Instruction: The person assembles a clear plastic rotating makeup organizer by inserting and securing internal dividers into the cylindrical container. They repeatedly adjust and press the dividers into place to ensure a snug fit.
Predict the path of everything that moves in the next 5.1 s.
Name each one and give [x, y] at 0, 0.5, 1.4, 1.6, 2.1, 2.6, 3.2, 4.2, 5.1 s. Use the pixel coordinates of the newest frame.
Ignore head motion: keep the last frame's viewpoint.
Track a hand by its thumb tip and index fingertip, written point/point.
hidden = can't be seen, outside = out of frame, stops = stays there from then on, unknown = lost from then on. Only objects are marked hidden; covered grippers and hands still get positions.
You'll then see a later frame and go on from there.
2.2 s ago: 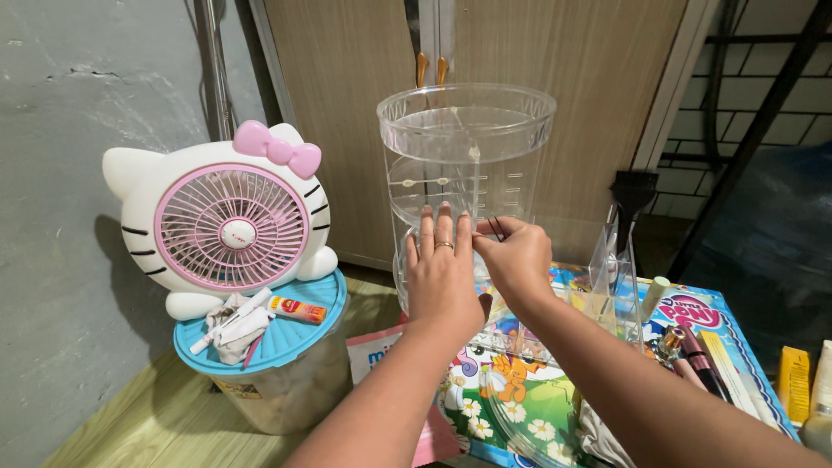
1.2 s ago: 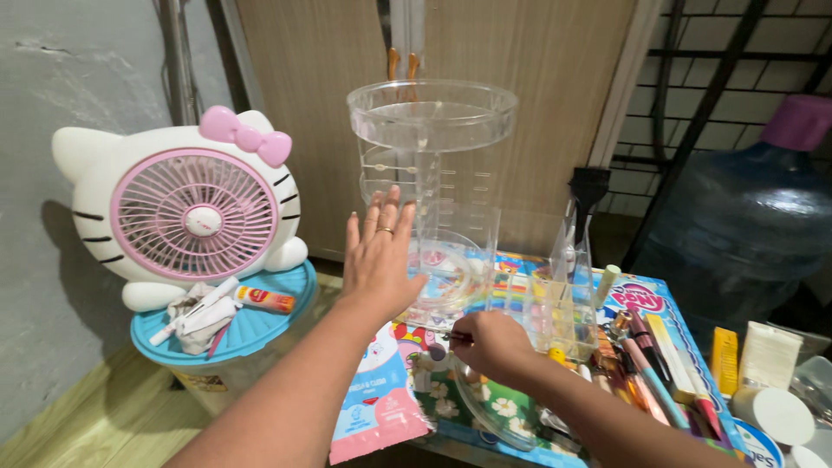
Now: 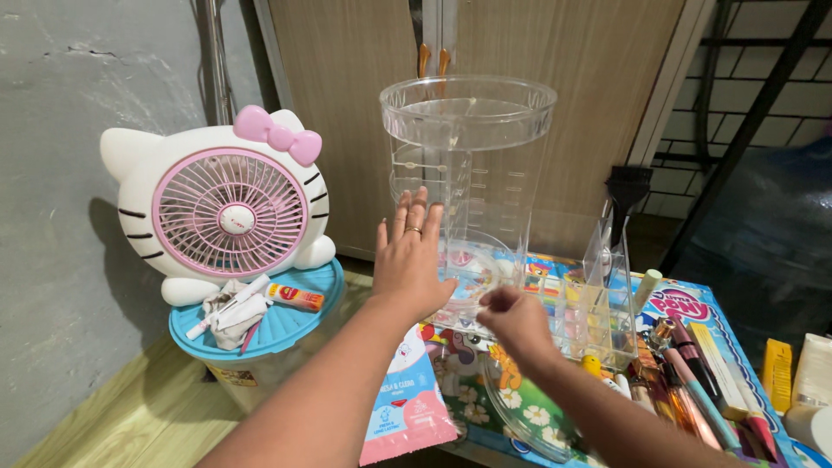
small black tweezers: [476, 264] [499, 177] [482, 174] [479, 180] [475, 177] [475, 185] [478, 205] [504, 246] hidden
left hand: [453, 285]/[435, 205] [466, 277]/[444, 200] [469, 277]/[446, 199] [468, 278]/[445, 201] [471, 274]/[444, 200] [468, 275]/[443, 198] [472, 277]/[444, 202] [443, 281]/[436, 204] [440, 317]/[424, 254]
right hand: [478, 314]/[481, 307] [477, 193]/[477, 188] [469, 186]/[467, 185] [468, 193]/[471, 190] [464, 189]/[469, 186] [469, 190]/[471, 193] [450, 221]/[467, 186] [498, 261]/[492, 256] [505, 408]/[511, 400]

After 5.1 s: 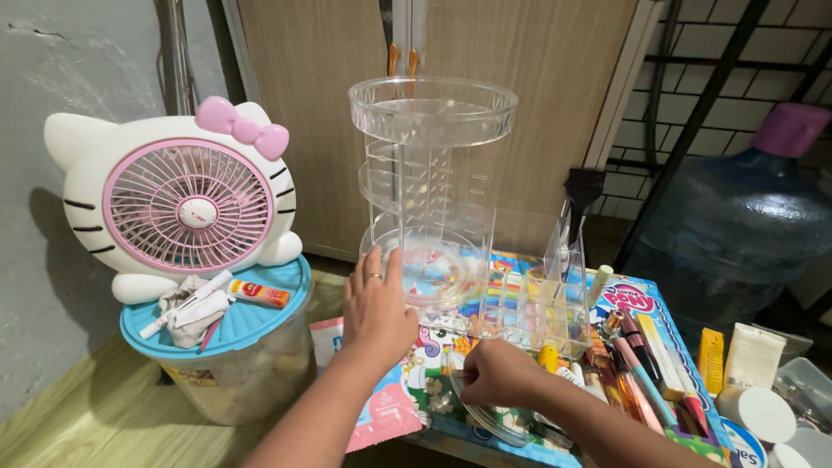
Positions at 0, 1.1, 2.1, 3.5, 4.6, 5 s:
small black tweezers: hidden hidden [472, 211] [466, 193] [469, 196] [507, 181]
clear semicircular shelf tray: [494, 403] [472, 341] [441, 220] [432, 203] [435, 192] [445, 189]
left hand: [407, 309]/[392, 247] [395, 303]/[398, 241] [384, 248]/[380, 185] [394, 261]/[384, 194] [430, 208]/[394, 214] [434, 204]/[393, 206]
right hand: [470, 396]/[475, 389] [498, 327]/[496, 328] [463, 216]/[461, 209] [458, 199]/[454, 192] [462, 195]/[457, 187] [479, 189]/[507, 175]

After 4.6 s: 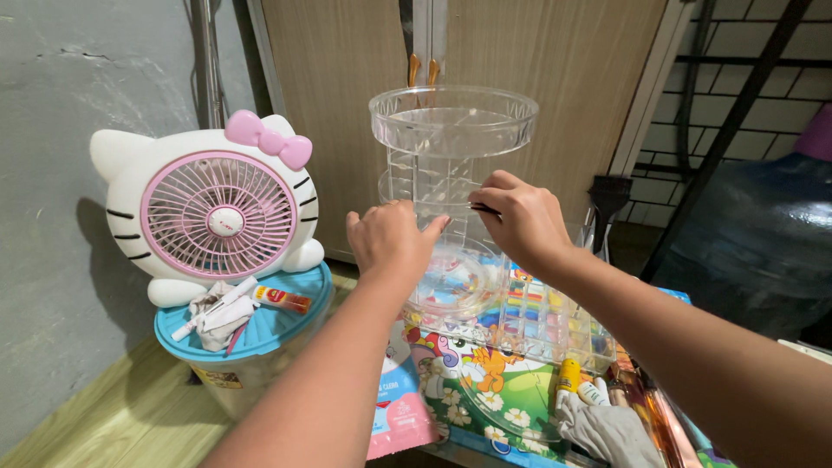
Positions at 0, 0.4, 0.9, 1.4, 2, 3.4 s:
clear rotating makeup organizer: [451, 204] [451, 204] [451, 204] [451, 204] [451, 204] [456, 184]
small black tweezers: [485, 209] [524, 194] [487, 312] hidden hidden [482, 165]
clear semicircular shelf tray: [451, 205] [462, 202] [454, 198] [454, 198] [454, 198] [421, 169]
left hand: [446, 221]/[410, 226] [451, 217]/[410, 218] [408, 257]/[383, 195] [403, 283]/[403, 230] [408, 264]/[427, 203] [458, 217]/[441, 189]
right hand: [478, 208]/[473, 201] [496, 202]/[524, 188] [471, 322]/[469, 317] [430, 367]/[424, 363] [493, 292]/[490, 287] [462, 178]/[466, 174]

